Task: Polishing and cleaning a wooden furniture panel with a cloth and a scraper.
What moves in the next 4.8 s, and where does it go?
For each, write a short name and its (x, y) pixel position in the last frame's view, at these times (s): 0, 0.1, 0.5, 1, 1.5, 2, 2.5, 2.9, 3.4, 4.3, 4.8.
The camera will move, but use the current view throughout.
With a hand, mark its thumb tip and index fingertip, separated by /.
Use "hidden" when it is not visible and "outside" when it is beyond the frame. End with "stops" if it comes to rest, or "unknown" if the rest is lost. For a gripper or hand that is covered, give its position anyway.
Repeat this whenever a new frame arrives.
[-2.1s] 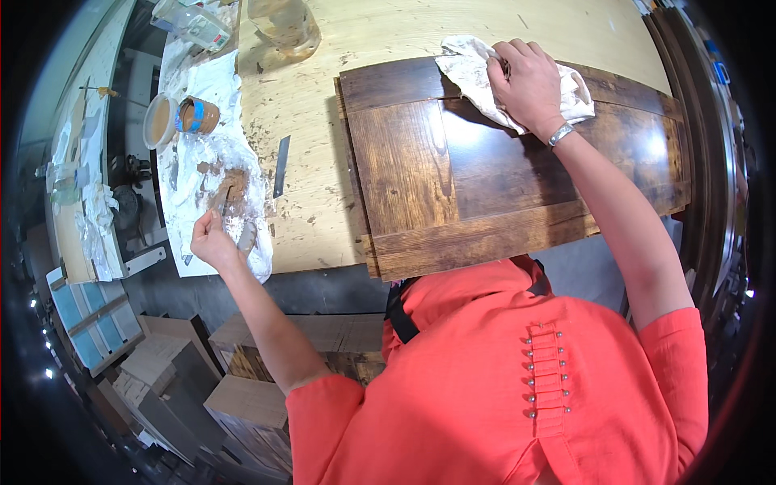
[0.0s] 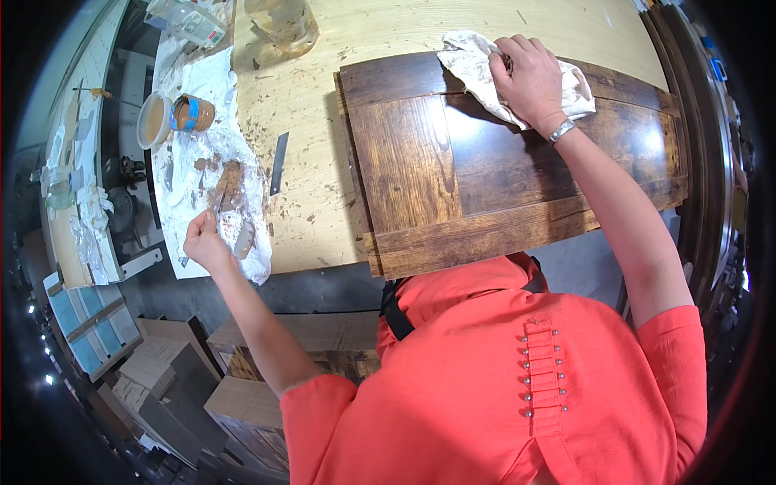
putty-coated metal scraper: (219, 196) (218, 197) (218, 196) (221, 198) (221, 196) (325, 112) (374, 99) (385, 86) (384, 81) (377, 83) (373, 85)
dark glossy wooden panel: (515, 164) (515, 164) (515, 165) (516, 164) (518, 165) (528, 161) (534, 163) stops
left hand: (210, 214)/(208, 210) (209, 213)/(209, 210) (210, 212)/(209, 209) (216, 211)/(215, 208) (211, 211)/(213, 207) (296, 121)/(302, 110) (352, 103)/(359, 90) (365, 80)/(375, 73) (368, 72)/(378, 68) (360, 75)/(372, 70) (356, 74)/(368, 71)

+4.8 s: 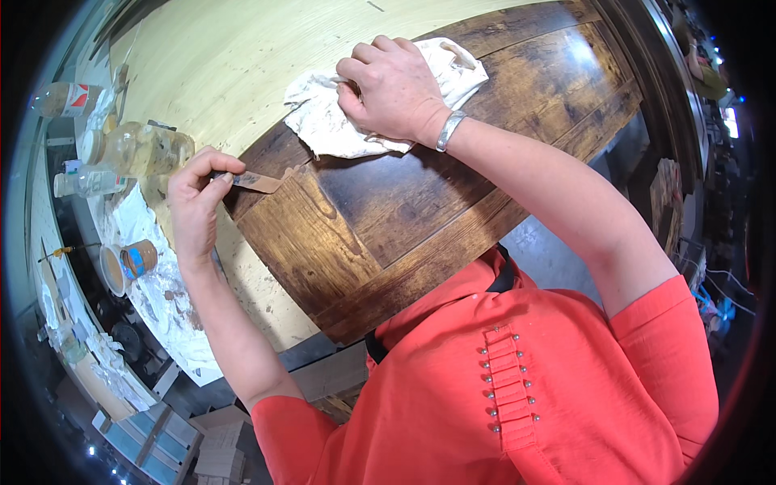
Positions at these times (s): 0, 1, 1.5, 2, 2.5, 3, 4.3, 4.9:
putty-coated metal scraper: (249, 181) (253, 187) (254, 191) (259, 194) (265, 193) (272, 185) (276, 184) (260, 199)
left hand: (229, 180)/(237, 171) (237, 200)/(239, 188) (242, 211)/(239, 196) (246, 214)/(242, 198) (251, 214)/(245, 198) (258, 206)/(254, 189) (259, 207)/(255, 190) (251, 220)/(244, 205)

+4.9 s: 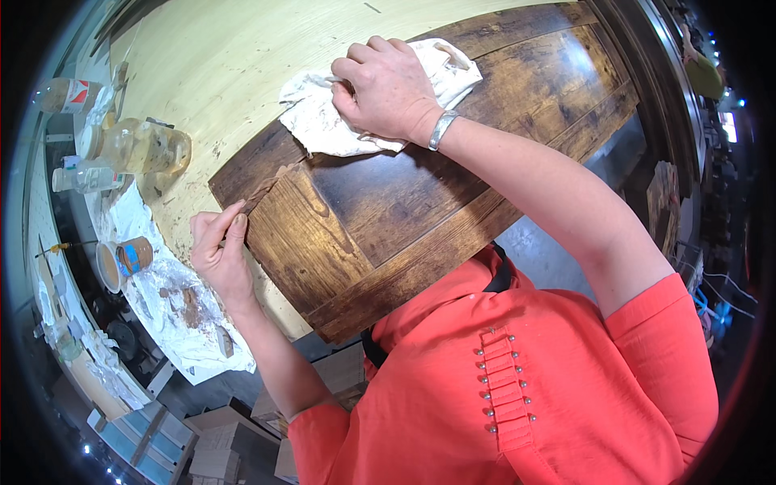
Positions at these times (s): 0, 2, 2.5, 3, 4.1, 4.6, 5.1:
putty-coated metal scraper: (256, 198) (259, 192) (247, 198) (250, 203) (245, 207) (242, 207) (233, 213)
left hand: (246, 218)/(240, 203) (242, 215)/(241, 201) (234, 218)/(232, 204) (238, 224)/(233, 211) (233, 228)/(226, 215) (230, 228)/(224, 215) (223, 234)/(216, 220)

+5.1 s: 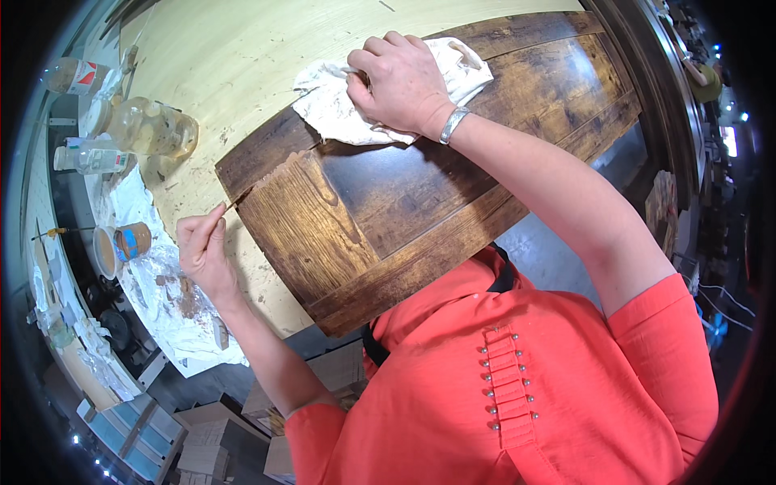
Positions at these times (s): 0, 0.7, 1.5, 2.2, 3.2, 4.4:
white stained cloth: (341, 109) (343, 107) (344, 109) (345, 107) (346, 102) (249, 152)
putty-coated metal scraper: (236, 200) (233, 209) (234, 206) (236, 204) (193, 312) (193, 312)
dark glossy wooden panel: (446, 160) (448, 159) (447, 159) (448, 159) (441, 158) (474, 120)
right hand: (357, 76)/(361, 69) (356, 76)/(364, 71) (358, 75)/(362, 68) (359, 74)/(364, 69) (356, 72)/(362, 69) (359, 65)/(379, 72)

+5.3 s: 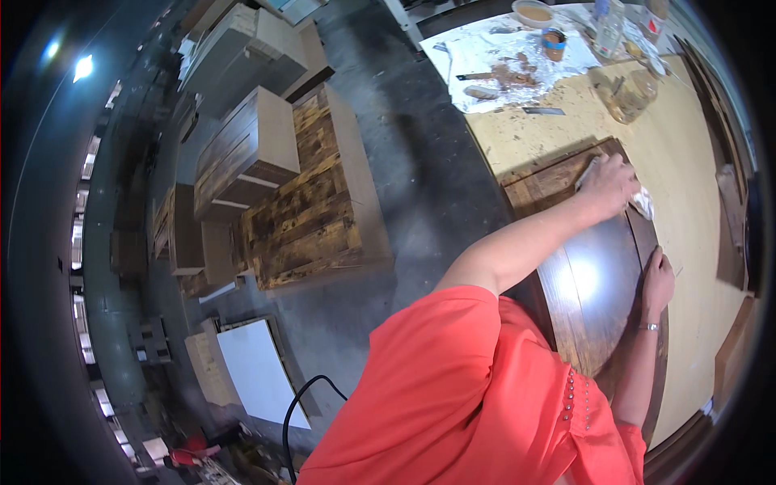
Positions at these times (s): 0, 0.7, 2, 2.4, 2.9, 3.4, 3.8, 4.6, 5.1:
white stained cloth: (621, 187) (627, 199) (589, 129) (601, 167) (606, 166) (604, 143) (591, 114) (608, 170) (604, 137)
dark glossy wooden panel: (597, 297) (607, 316) (604, 324) (605, 326) (604, 325) (605, 325) (605, 326) (606, 343) (607, 337)
left hand: (623, 195)/(630, 193) (608, 189)/(617, 190) (599, 103)/(598, 107) (600, 158)/(605, 143) (603, 168)/(611, 156) (608, 136)/(606, 131) (583, 97)/(589, 88) (604, 173)/(608, 153) (598, 137)/(601, 121)
right hand: (659, 248)/(657, 257) (655, 251)/(646, 271) (651, 249)/(643, 268) stops

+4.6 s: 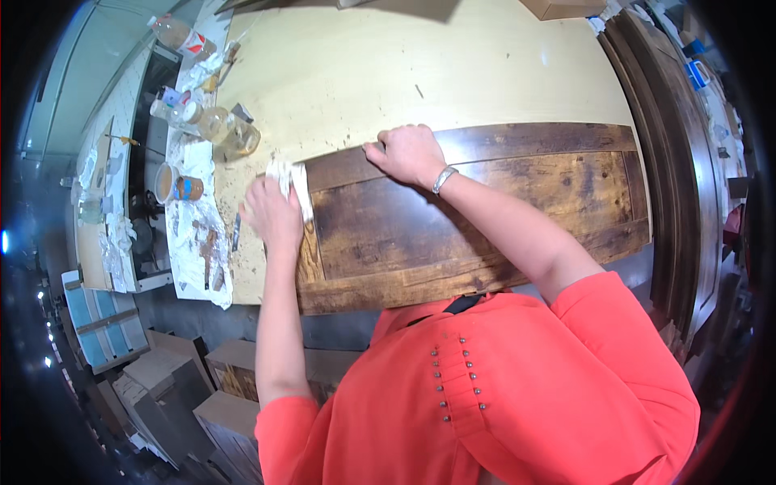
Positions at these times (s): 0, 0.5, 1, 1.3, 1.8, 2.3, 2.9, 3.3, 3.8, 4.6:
white stained cloth: (289, 184) (262, 175) (267, 179) (269, 181) (274, 185) (286, 195) (251, 168) (238, 184) (255, 192) (309, 273)
dark glossy wooden panel: (467, 213) (462, 210) (527, 186) (531, 186) (484, 203) (453, 216) (446, 217) (446, 220) (444, 218) (445, 213)
left hand: (290, 189)/(272, 181) (261, 181)/(247, 175) (274, 185)/(259, 184) (273, 179)/(256, 171) (262, 187)/(247, 181) (276, 197)/(278, 181) (246, 163)/(240, 158) (229, 185)/(227, 171) (252, 206)/(257, 192) (314, 288)/(317, 275)
right hand: (369, 148)/(392, 154) (368, 140)/(390, 149) (357, 152)/(375, 157) (353, 148)/(373, 150) (363, 155)/(377, 159) (372, 144)/(397, 150) (371, 143)/(394, 148) (371, 146)/(396, 153) (371, 144)/(395, 148) (369, 141)/(391, 144)

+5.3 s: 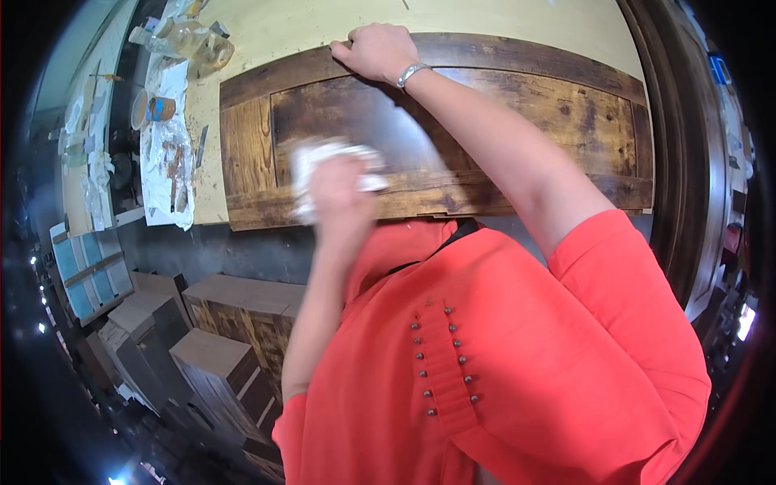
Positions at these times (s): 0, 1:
white stained cloth: (330, 170) (199, 218)
left hand: (348, 187)/(357, 172) (192, 213)/(186, 200)
right hand: (337, 45)/(362, 52) (350, 222)/(339, 192)

